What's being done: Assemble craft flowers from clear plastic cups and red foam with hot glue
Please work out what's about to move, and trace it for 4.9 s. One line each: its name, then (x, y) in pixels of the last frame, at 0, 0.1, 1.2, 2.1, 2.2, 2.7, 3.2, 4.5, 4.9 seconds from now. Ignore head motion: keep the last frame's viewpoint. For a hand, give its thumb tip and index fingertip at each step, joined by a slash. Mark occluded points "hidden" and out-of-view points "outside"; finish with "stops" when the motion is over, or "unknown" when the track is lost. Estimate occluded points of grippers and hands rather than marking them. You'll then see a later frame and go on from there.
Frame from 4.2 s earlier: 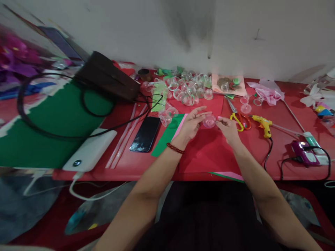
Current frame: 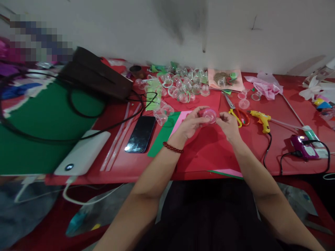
clear plastic cup: (209, 116) (209, 116) (211, 113) (213, 109) (214, 109) (210, 109) (209, 112) (208, 116) (207, 116)
left hand: (210, 120)/(207, 109) (210, 120)/(207, 109) (210, 115)/(209, 107) (205, 110)/(202, 112) (204, 106)/(203, 110) (207, 114)/(201, 111) (208, 114)/(205, 105) (210, 118)/(208, 114) (209, 117)/(208, 113)
right hand: (213, 118)/(216, 119) (213, 118)/(216, 119) (220, 110)/(218, 115) (215, 115)/(217, 116) (216, 116)/(215, 118) (219, 115)/(220, 111) (213, 114)/(215, 119) stops

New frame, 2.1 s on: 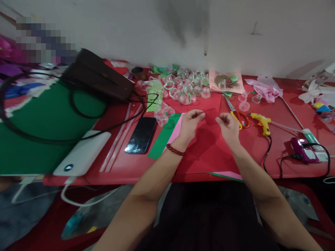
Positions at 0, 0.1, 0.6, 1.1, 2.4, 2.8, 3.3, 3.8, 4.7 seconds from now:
clear plastic cup: (214, 112) (214, 111) (210, 111) (210, 114) stops
left hand: (206, 113)/(203, 114) (205, 108)/(203, 112) (207, 116)/(201, 113) (208, 117)/(206, 107) (210, 120)/(209, 116) (209, 119)/(209, 115) (208, 116)/(202, 115) (204, 115)/(203, 112) (205, 112)/(204, 112)

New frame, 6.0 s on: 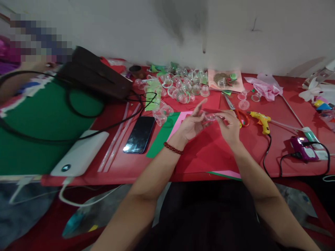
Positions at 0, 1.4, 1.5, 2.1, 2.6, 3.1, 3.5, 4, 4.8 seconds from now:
clear plastic cup: (209, 119) hidden hidden hidden (211, 125) (211, 125) (211, 126) (209, 118) (208, 120)
left hand: (206, 115)/(205, 102) (211, 115)/(210, 111) (211, 116)/(211, 112) (212, 123)/(214, 115) (209, 115)/(208, 117) (207, 112)/(206, 116) (206, 112)/(202, 113) (210, 121)/(207, 116) (206, 116)/(203, 116)
right hand: (216, 115)/(212, 116) (216, 123)/(212, 123) (216, 123)/(212, 123) (217, 125)/(214, 123) (214, 119)/(215, 126) (213, 113)/(212, 122) (211, 116)/(212, 123) (208, 119)/(211, 121) (206, 119)/(211, 124)

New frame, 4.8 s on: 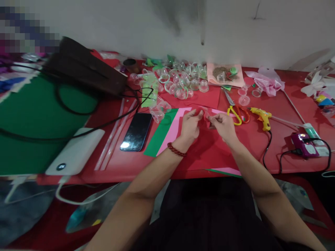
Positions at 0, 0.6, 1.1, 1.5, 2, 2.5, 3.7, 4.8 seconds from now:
small red foam piece: (202, 112) (200, 113) (198, 113) (203, 112) (211, 115) (210, 114) (206, 112) (210, 115)
right hand: (205, 116)/(211, 121) (199, 127)/(205, 129) (220, 111)/(218, 107) (205, 118)/(207, 119) (214, 109)/(217, 117) (219, 115)/(214, 116) (207, 114)/(213, 119) (220, 120)/(212, 116)

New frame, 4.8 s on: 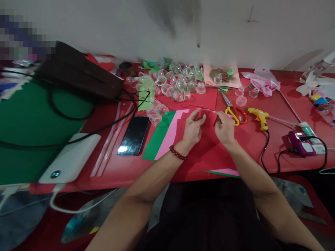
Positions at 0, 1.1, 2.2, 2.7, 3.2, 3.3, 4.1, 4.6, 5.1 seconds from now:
small red foam piece: (208, 116) (199, 114) (202, 114) (203, 114) (204, 112) (203, 111) (200, 112) (201, 114) (200, 115)
left hand: (209, 115)/(203, 113) (196, 110)/(192, 111) (205, 113)/(201, 113) (206, 112)/(204, 110) (202, 108)/(202, 109) (201, 107)/(201, 107) (196, 106)/(198, 107) (204, 109)/(202, 110) (200, 105)/(200, 115)
right hand: (218, 121)/(210, 118) (203, 124)/(204, 127) (206, 115)/(210, 123) (215, 119)/(211, 121) (214, 116)/(213, 120) (212, 116)/(212, 120) (214, 113)/(214, 112) (206, 117)/(209, 116) (206, 115)/(213, 118)

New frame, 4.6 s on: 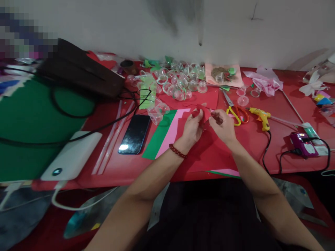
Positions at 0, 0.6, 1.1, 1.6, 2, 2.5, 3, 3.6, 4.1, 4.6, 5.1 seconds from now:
clear plastic cup: hidden hidden hidden hidden hidden hidden hidden (201, 120) (201, 123) (211, 116) (215, 112)
small red foam piece: (202, 113) (201, 115) (206, 113) (205, 113) (210, 116) (210, 115) (205, 114) (205, 113) (206, 110) (203, 115) (201, 114)
left hand: (205, 108)/(203, 109) (201, 104)/(201, 114) (209, 117)/(206, 109) (205, 120)/(210, 106) (207, 120)/(214, 110) (208, 118)/(212, 110) (207, 116)/(208, 105) (202, 105)/(204, 110) (206, 109)/(198, 114) (205, 110)/(202, 109) (209, 113)/(205, 114)
right hand: (207, 117)/(210, 116) (207, 115)/(214, 118) (213, 114)/(216, 115) (212, 114)/(214, 118) (215, 114)/(214, 117) (215, 112)/(217, 117) (225, 104)/(224, 113) (212, 112)/(216, 116) (212, 114)/(213, 117) (203, 118)/(206, 110) (209, 114)/(210, 106)

